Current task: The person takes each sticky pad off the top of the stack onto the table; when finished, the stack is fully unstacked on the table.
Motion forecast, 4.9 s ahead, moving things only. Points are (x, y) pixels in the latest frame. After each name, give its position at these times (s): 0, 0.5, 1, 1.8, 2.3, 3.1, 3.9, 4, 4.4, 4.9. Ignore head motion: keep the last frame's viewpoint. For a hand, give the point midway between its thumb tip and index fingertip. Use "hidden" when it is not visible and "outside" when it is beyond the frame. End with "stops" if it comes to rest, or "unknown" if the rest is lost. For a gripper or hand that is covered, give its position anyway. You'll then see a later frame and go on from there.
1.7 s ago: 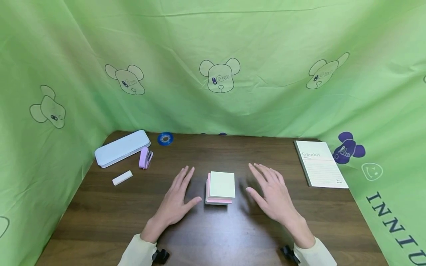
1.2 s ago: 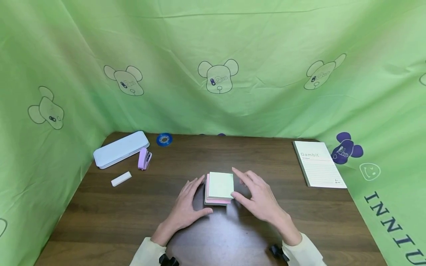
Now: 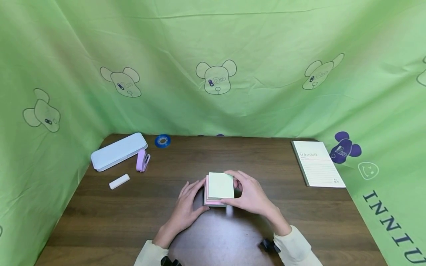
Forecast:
light green sticky pad: (221, 185) (235, 168) (243, 156) (240, 151) stops
pink sticky pad: hidden (218, 187) (218, 187) (218, 187) (218, 187) (218, 187) (219, 187) (220, 188) (221, 189) (234, 178)
right hand: (225, 190) (239, 171) (248, 158) (247, 151) (248, 150) (242, 167) (226, 190) (227, 191) (228, 193) (242, 182)

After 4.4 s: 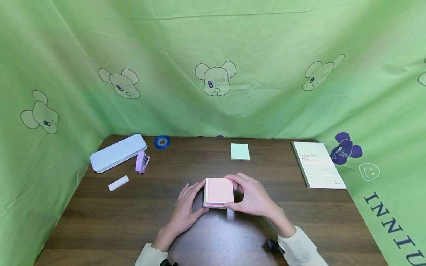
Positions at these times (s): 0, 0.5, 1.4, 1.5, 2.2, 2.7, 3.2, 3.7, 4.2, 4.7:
pink sticky pad: (220, 191) (234, 180) (259, 162) (260, 161) (260, 154) stops
right hand: (227, 194) (241, 183) (268, 164) (269, 163) (268, 156) (267, 153) (269, 155) (263, 163) (242, 180) (224, 192)

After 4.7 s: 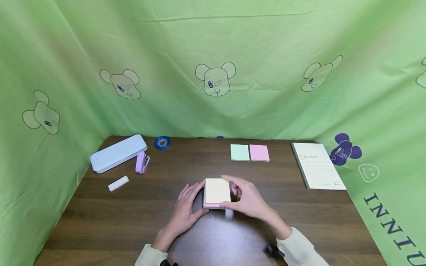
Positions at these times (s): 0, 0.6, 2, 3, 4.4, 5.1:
pale yellow sticky pad: (218, 191) (219, 192) (280, 169) (282, 161) (280, 154) (280, 154)
right hand: (224, 192) (222, 195) (284, 173) (287, 165) (270, 172) (229, 192)

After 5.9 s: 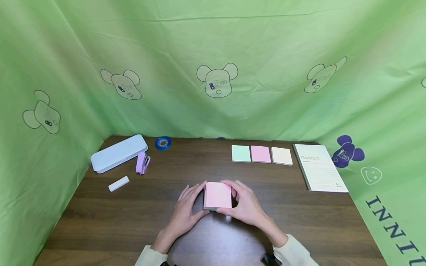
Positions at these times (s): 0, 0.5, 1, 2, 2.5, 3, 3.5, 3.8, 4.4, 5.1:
pink sticky pad: (219, 195) (240, 177) (243, 178) (242, 174) stops
pink sticky pad: hidden (217, 195) (217, 195) (217, 195) (217, 195) (217, 195) (219, 195) (227, 191) (252, 182) (264, 174)
right hand: (222, 198) (243, 180) (247, 179) (248, 176) (247, 178) (224, 196) (222, 198) (230, 194) (256, 185) (269, 175)

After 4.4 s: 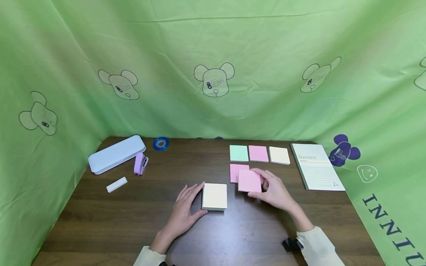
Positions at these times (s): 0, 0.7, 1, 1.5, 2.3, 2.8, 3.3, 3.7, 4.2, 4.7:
pink sticky pad: (250, 181) (261, 173) stops
pale yellow sticky pad: (214, 196) (214, 196) (214, 196) (214, 196) (214, 196) (214, 196) (215, 195) (215, 195) (226, 195) (253, 189)
right hand: (253, 184) (267, 174) (268, 175) (268, 176) (254, 179) (231, 193) (220, 199) (219, 198) (227, 198) (256, 191)

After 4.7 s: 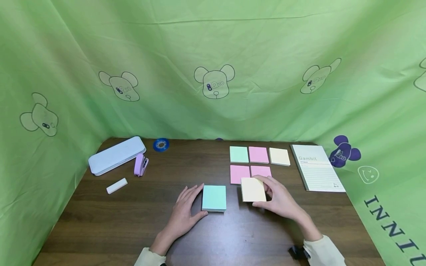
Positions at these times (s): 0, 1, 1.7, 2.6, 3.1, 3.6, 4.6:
pale yellow sticky pad: (253, 190) (285, 178) stops
right hand: (257, 193) (291, 179) (290, 178) (270, 187) (241, 195) (220, 199) (224, 199)

